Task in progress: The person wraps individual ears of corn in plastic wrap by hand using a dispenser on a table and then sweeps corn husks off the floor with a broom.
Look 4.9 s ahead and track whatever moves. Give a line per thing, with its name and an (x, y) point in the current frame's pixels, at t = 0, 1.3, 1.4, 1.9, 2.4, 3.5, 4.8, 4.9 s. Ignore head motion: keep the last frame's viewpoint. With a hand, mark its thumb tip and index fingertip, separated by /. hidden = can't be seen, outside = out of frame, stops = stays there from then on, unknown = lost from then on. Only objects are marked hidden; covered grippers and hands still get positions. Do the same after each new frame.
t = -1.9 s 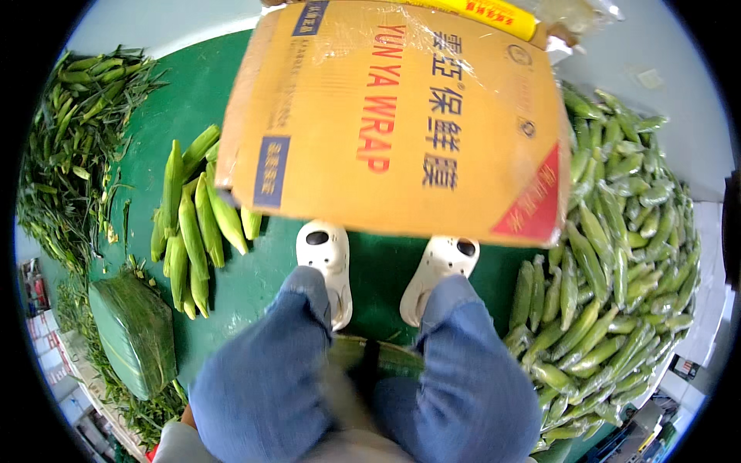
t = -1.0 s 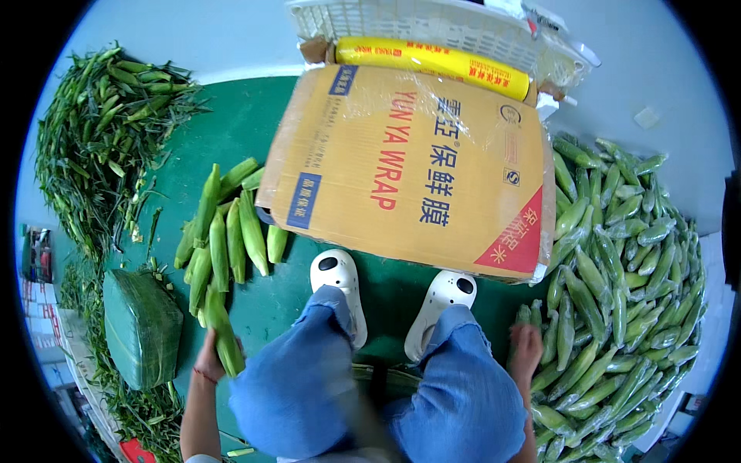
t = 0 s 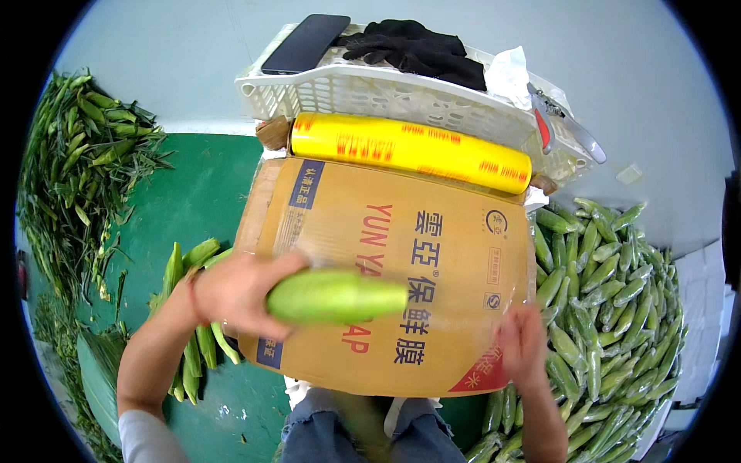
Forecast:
green ear of corn: (336, 297) (402, 295) (389, 339) (363, 281) (387, 416) (607, 245) hidden hidden
green ear of corn: (173, 272) (173, 272) (173, 272) (173, 272) (173, 272) (173, 272) (161, 264) (159, 251)
left hand: (297, 331)/(306, 278) (390, 301)/(382, 277) (382, 373)/(381, 330) (387, 225)/(392, 184) (352, 389)/(387, 350) (384, 313)/(402, 279) (163, 290)/(151, 280) (157, 279)/(156, 268)
right hand: (503, 319)/(501, 319) (417, 296)/(431, 289) (408, 321)/(425, 314) (387, 320)/(392, 279) (407, 395)/(367, 432) (595, 265)/(599, 256) (488, 363)/(487, 365) (488, 364)/(487, 365)

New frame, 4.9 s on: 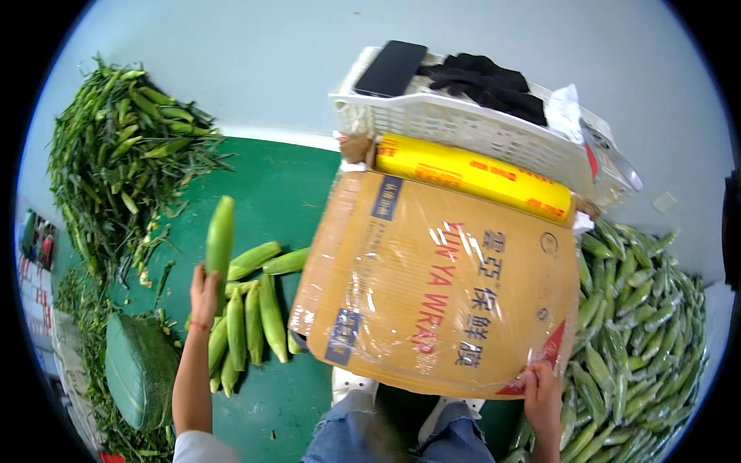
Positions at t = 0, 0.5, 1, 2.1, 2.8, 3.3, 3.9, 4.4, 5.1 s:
green ear of corn: (219, 247) (483, 337) (453, 302) (484, 392) (518, 404) (597, 311) hidden hidden hidden
green ear of corn: (272, 318) (272, 318) (272, 318) (272, 318) (272, 318) (272, 318) (272, 318) (264, 309) (499, 333)
left hand: (214, 273)/(213, 262) (436, 357)/(471, 321) (397, 238)/(395, 237) (469, 361)/(488, 341) (431, 370)/(431, 396) (542, 402)/(570, 365) (361, 250)/(362, 244) (283, 333)/(257, 326) (449, 346)/(477, 313)
right hand: (531, 374)/(529, 374) (543, 380)/(550, 366) (482, 310)/(499, 286) (494, 382)/(460, 376) (608, 396)/(609, 370) (588, 329)/(574, 313) (566, 304)/(567, 300) (531, 372)/(528, 373) (552, 383)/(552, 374)

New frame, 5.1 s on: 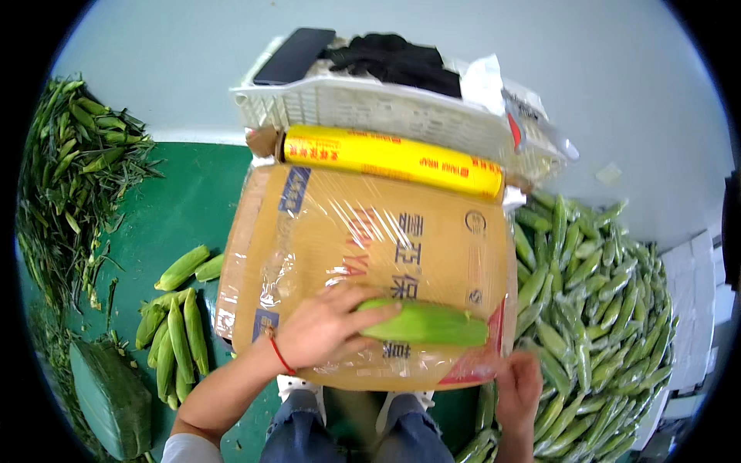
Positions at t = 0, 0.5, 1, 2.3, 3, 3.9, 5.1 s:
green ear of corn: (419, 322) (382, 285) (375, 278) (420, 365) (586, 259) hidden hidden
green ear of corn: hidden hidden hidden hidden hidden (231, 324) (372, 312)
left hand: (374, 338)/(396, 302) (343, 220)/(343, 222) (373, 228)/(368, 174) (296, 328)/(308, 331) (426, 372)/(452, 327) (255, 375)/(250, 358) (285, 328)/(283, 315)
right hand: (493, 369)/(492, 360) (420, 291)/(433, 271) (380, 315)/(387, 275) (477, 367)/(478, 340) (594, 265)/(592, 262) (473, 373)/(473, 367) (407, 315)/(421, 292)

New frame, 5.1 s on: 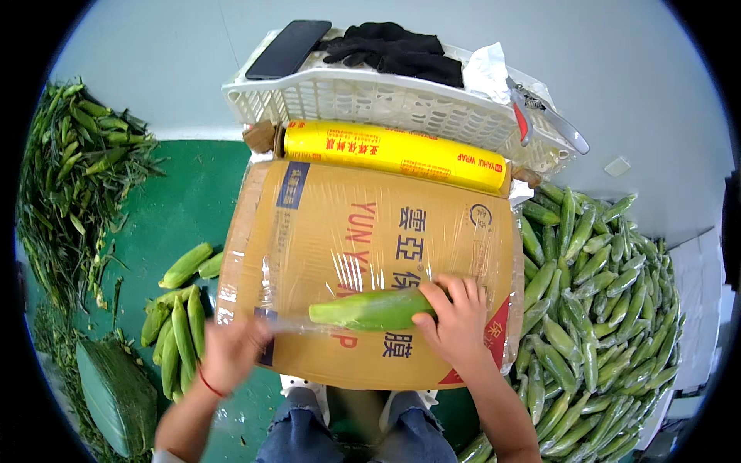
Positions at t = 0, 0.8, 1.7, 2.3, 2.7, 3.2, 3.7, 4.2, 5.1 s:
green ear of corn: (376, 309) (375, 258) (375, 341) (532, 332) (564, 224) hidden hidden hidden hidden
green ear of corn: (197, 324) (197, 324) (197, 324) (197, 324) (197, 324) (197, 324) (197, 324) (214, 313) (395, 312)
left hand: (285, 326)/(284, 313) (379, 225)/(386, 184) (318, 280)/(329, 265) (480, 397)/(498, 342) (319, 262)/(326, 228) (269, 378)/(275, 373) (226, 342)/(202, 326) (229, 341)/(212, 332) (355, 356)/(348, 296)
right hand: (412, 313)/(428, 288) (380, 278)/(394, 238) (417, 385)/(414, 356) (532, 349)/(516, 318) (503, 290)/(506, 267) (490, 370)/(488, 368) (481, 364)/(479, 363) (473, 368)/(470, 369) (420, 327)/(436, 297)

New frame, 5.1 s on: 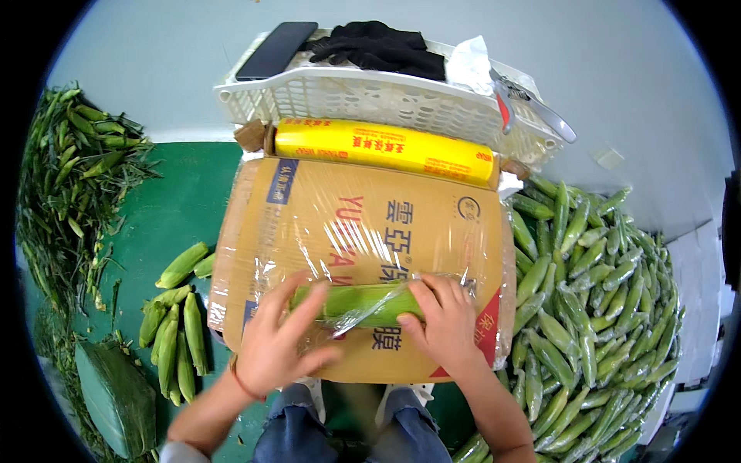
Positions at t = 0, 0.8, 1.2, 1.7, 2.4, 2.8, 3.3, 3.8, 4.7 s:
green ear of corn: (361, 303) (350, 284) (315, 376) (342, 353) (467, 389) (560, 228) hidden hidden hidden
green ear of corn: (193, 333) (193, 333) (193, 333) (193, 333) (193, 333) (193, 333) (193, 333) (190, 333) (350, 297)
left hand: (333, 351)/(321, 290) (365, 252)/(352, 191) (358, 236)/(362, 187) (334, 297)/(330, 233) (386, 452)/(426, 410) (390, 343)/(414, 298) (253, 300)/(253, 296) (200, 346)/(187, 336) (263, 318)/(257, 304)
right hand: (398, 320)/(413, 289) (370, 316)/(380, 271) (363, 395)/(365, 354) (393, 351)/(332, 397) (556, 330)/(544, 314) (544, 262)/(553, 246) (493, 310)/(490, 308) (464, 361)/(465, 361) (387, 311)/(401, 283)

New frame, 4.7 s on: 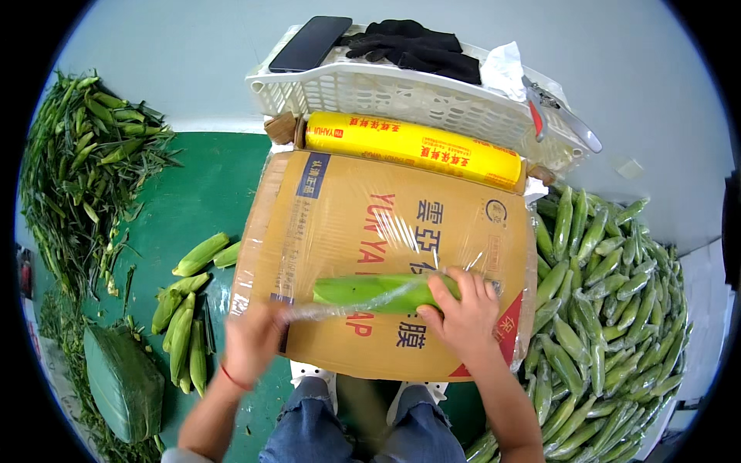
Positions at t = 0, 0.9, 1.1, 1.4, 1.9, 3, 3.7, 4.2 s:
green ear of corn: (388, 293) (365, 298) (376, 395) (402, 350) (488, 358) hidden hidden hidden
green ear of corn: (179, 344) (179, 344) (179, 344) (179, 344) (179, 344) (179, 344) (179, 323) (404, 316)
left hand: (298, 308)/(293, 295) (396, 228)/(408, 185) (416, 258)/(420, 230) (389, 324)/(393, 267) (405, 387)/(411, 332) (272, 313)/(275, 310) (194, 346)/(183, 336) (407, 341)/(433, 310)
right hand: (421, 308)/(436, 282) (391, 330)/(406, 293) (404, 415)/(407, 382) (438, 349)/(372, 401) (550, 341)/(550, 325) (520, 327)/(519, 326) (490, 365)/(490, 368) (490, 355)/(498, 338)

